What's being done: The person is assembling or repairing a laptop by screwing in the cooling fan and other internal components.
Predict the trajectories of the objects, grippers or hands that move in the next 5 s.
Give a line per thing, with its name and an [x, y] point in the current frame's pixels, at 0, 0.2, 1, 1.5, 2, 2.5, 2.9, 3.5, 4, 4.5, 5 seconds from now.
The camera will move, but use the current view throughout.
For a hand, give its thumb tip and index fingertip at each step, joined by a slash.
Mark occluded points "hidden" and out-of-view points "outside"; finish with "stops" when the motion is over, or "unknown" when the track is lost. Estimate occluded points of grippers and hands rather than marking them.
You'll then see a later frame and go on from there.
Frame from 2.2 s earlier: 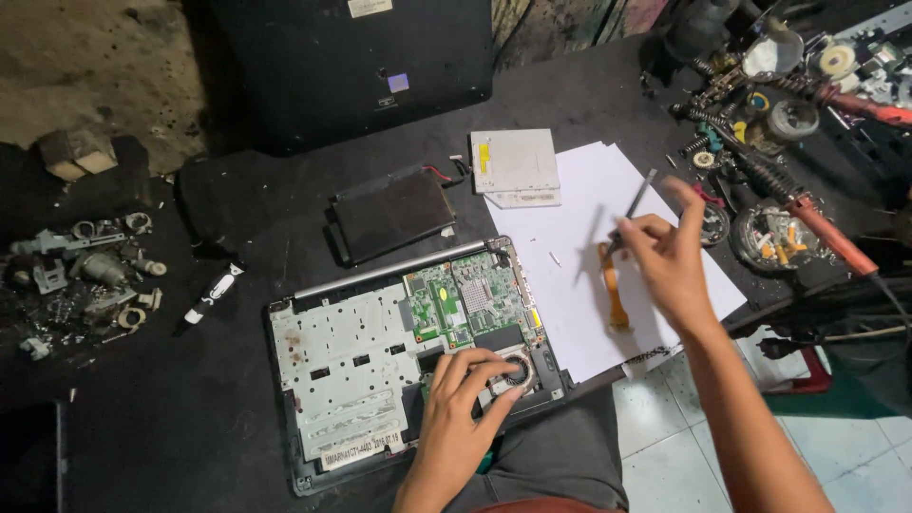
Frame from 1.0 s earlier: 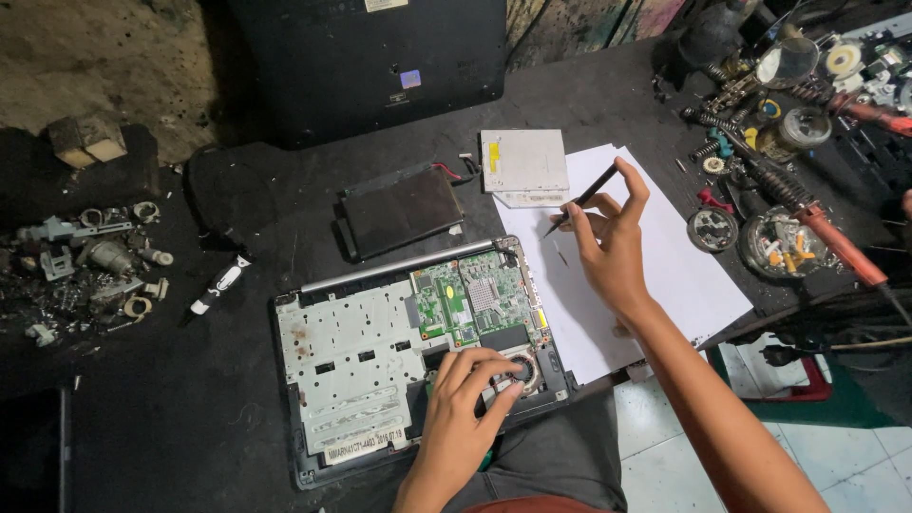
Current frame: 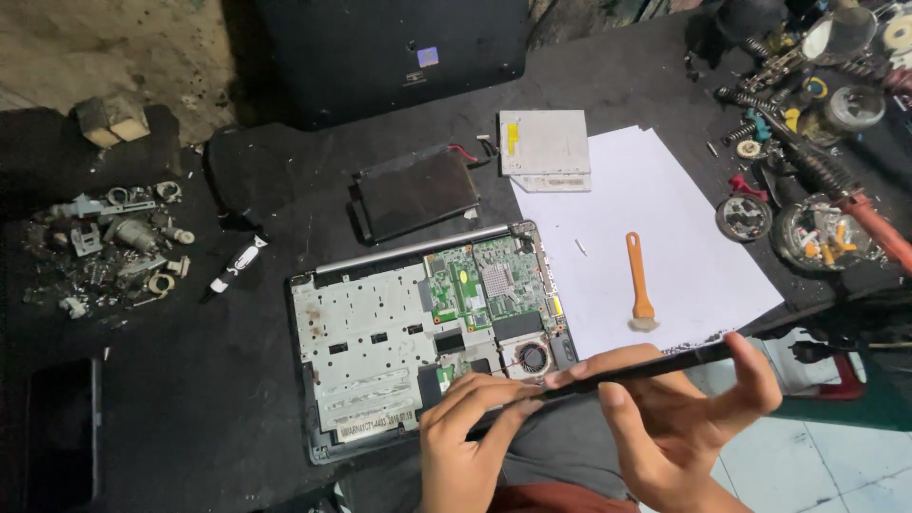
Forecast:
black precision screwdriver: [634, 370] [627, 374] [595, 401] [677, 358] [620, 316] [609, 327] [596, 324] [601, 337] [595, 332] stops
left hand: [533, 395]/[533, 390] [529, 393]/[530, 393] [535, 396]/[546, 388] [578, 400]/[569, 354] [567, 382]/[557, 320] stops
right hand: [608, 387]/[712, 345] [598, 388]/[694, 353] [588, 423]/[610, 374] [630, 366]/[734, 349] [598, 329]/[654, 304] [597, 341]/[636, 321] [588, 346]/[617, 317] [595, 349]/[633, 338] [579, 349]/[621, 333] [571, 345]/[614, 346] [579, 340]/[615, 334]

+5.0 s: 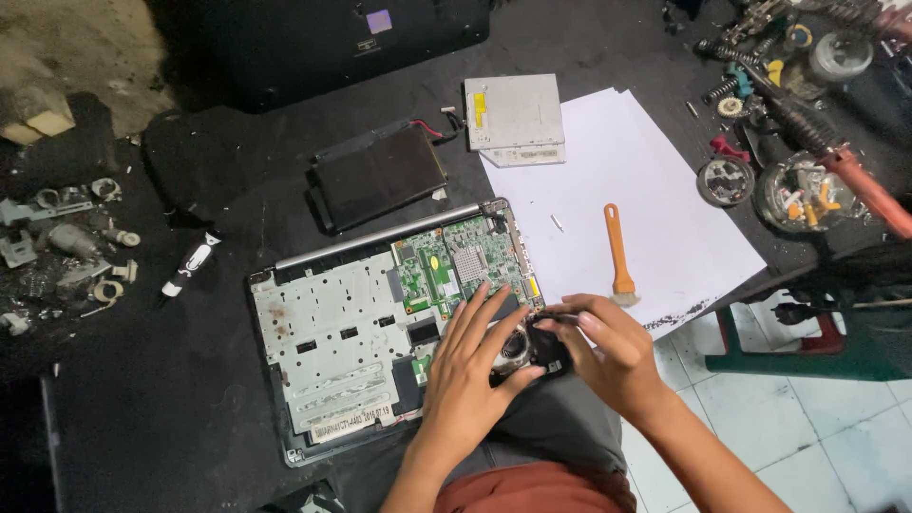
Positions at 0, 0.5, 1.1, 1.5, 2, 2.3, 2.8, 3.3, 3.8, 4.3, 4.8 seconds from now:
black precision screwdriver: [560, 316] [565, 317] [576, 311] [599, 182] [628, 229] [605, 317] [602, 421] [587, 426] [591, 418] [592, 430] [542, 412]
left hand: [543, 369]/[529, 305] [545, 368]/[529, 305] [543, 367]/[531, 306] [542, 367]/[532, 306] [497, 347]/[505, 331] [531, 378]/[529, 357] [490, 402]/[484, 393] [490, 401]/[483, 399] [495, 407]/[487, 397] [507, 403]/[493, 393] [477, 398]/[471, 385]
right hand: [553, 324]/[585, 321] [568, 327]/[586, 311] [567, 323]/[608, 303] [578, 191]/[639, 155] [599, 239]/[681, 196] [592, 333]/[661, 260] [565, 426]/[696, 434] [543, 431]/[661, 457] [548, 420]/[667, 421] [542, 444]/[685, 452] [505, 416]/[530, 390]

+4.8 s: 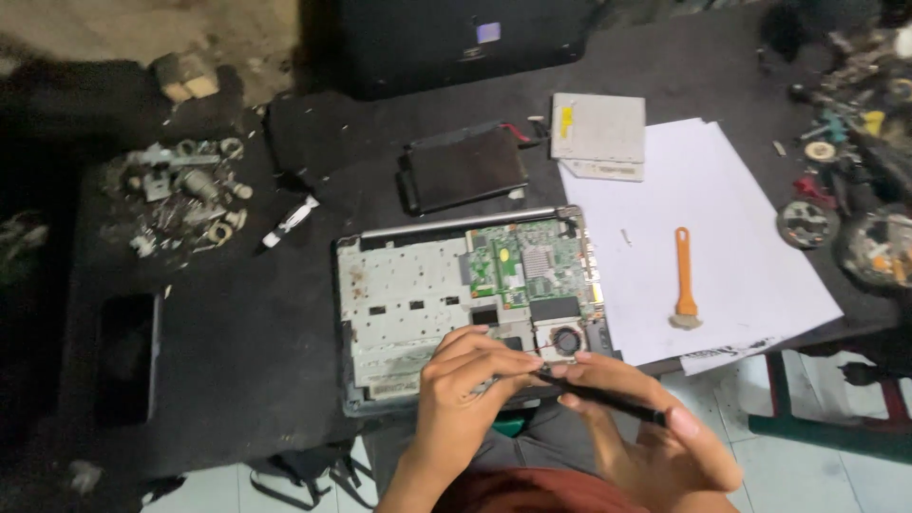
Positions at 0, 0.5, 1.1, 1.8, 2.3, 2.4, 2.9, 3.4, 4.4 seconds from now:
black precision screwdriver: [606, 398] [459, 380] [424, 407] [406, 423] [414, 422] [416, 416] [428, 405] [417, 421] [423, 398]
left hand: [539, 378]/[538, 363] [405, 390]/[406, 335] [403, 393]/[403, 335] [155, 358]/[91, 341] [147, 357]/[48, 344] [146, 359]/[43, 347] [147, 359]/[52, 348] [149, 358]/[60, 347] [384, 372]/[378, 329]
right hand: [569, 396]/[599, 373] [460, 386]/[476, 348] [425, 414]/[418, 406] [413, 419]/[371, 436] [424, 420]/[383, 428] [443, 416]/[384, 425] [432, 409]/[403, 414] [425, 431]/[387, 431] [447, 405]/[410, 409]

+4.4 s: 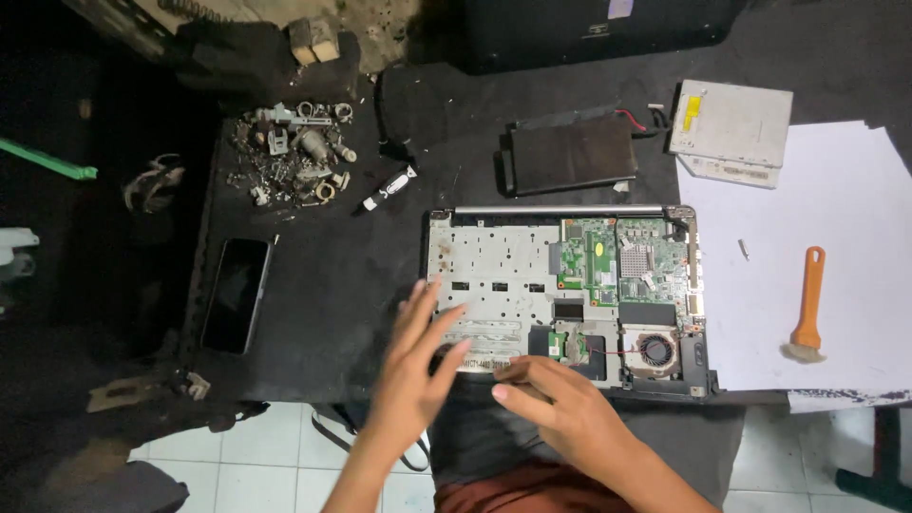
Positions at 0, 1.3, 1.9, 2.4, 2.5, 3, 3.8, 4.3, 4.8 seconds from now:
black precision screwdriver: [504, 378] [502, 385] [723, 465] [705, 453] [703, 453] [684, 461] [655, 452] [657, 444] [657, 439]
left hand: [468, 345]/[466, 303] [491, 328]/[492, 285] [494, 320]/[501, 289] [490, 319]/[501, 300] [490, 319]/[500, 302] [488, 311]/[497, 297] [483, 304]/[490, 289] stops
right hand: [524, 389]/[495, 386] [526, 388]/[490, 397] [691, 498]/[683, 467] [704, 495]/[684, 475] [703, 494]/[682, 475] [684, 496]/[669, 475] [655, 476]/[651, 463] [648, 467]/[645, 459] [653, 475]/[643, 466]

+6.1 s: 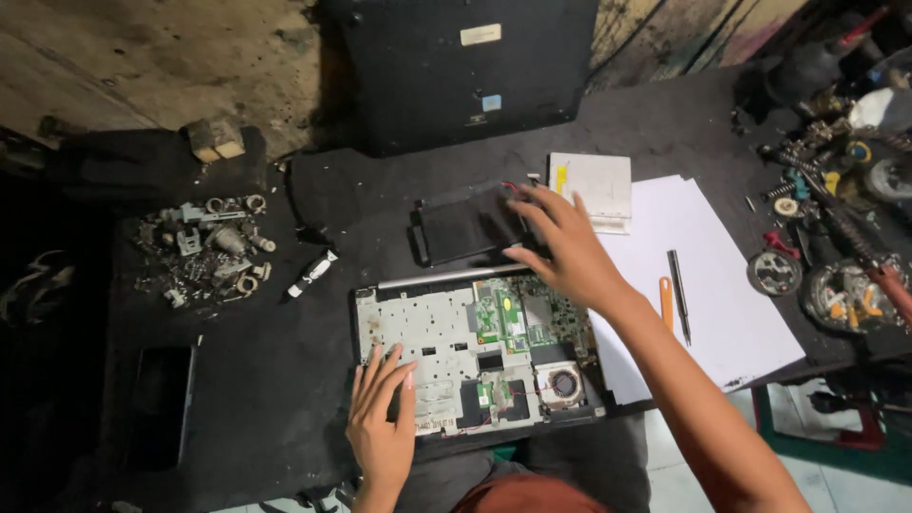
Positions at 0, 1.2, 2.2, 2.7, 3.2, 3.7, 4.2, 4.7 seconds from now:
black laptop battery with red wires: [470, 224] [409, 385] [437, 381] stops
left hand: [412, 381]/[417, 363] [364, 408]/[364, 382] [463, 376]/[445, 335] [466, 375]/[450, 342] stops
right hand: [508, 252]/[509, 206] [427, 365]/[432, 347] [503, 346]/[512, 350] [504, 350]/[499, 335] [498, 355]/[500, 350] stops

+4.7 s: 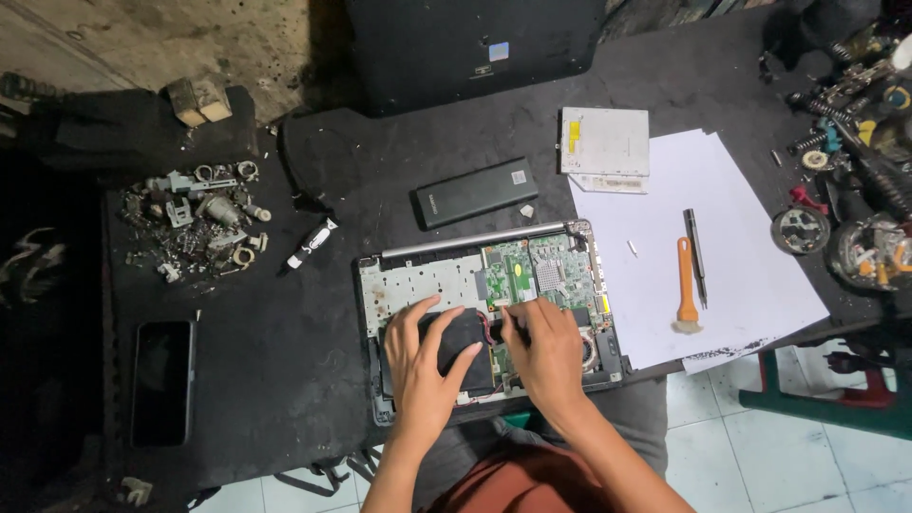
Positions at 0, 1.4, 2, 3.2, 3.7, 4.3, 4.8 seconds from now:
left hand: [476, 342]/[462, 310] [477, 340]/[465, 310] [485, 318]/[487, 305] [482, 308]/[485, 305] [464, 318]/[466, 305] [461, 334]/[465, 317] [450, 329]/[457, 316]
right hand: [505, 316]/[510, 319] [506, 315]/[508, 313] [525, 299]/[514, 294] [526, 309]/[509, 304] [623, 315]/[610, 294] [673, 243]/[658, 231] [596, 18]/outside

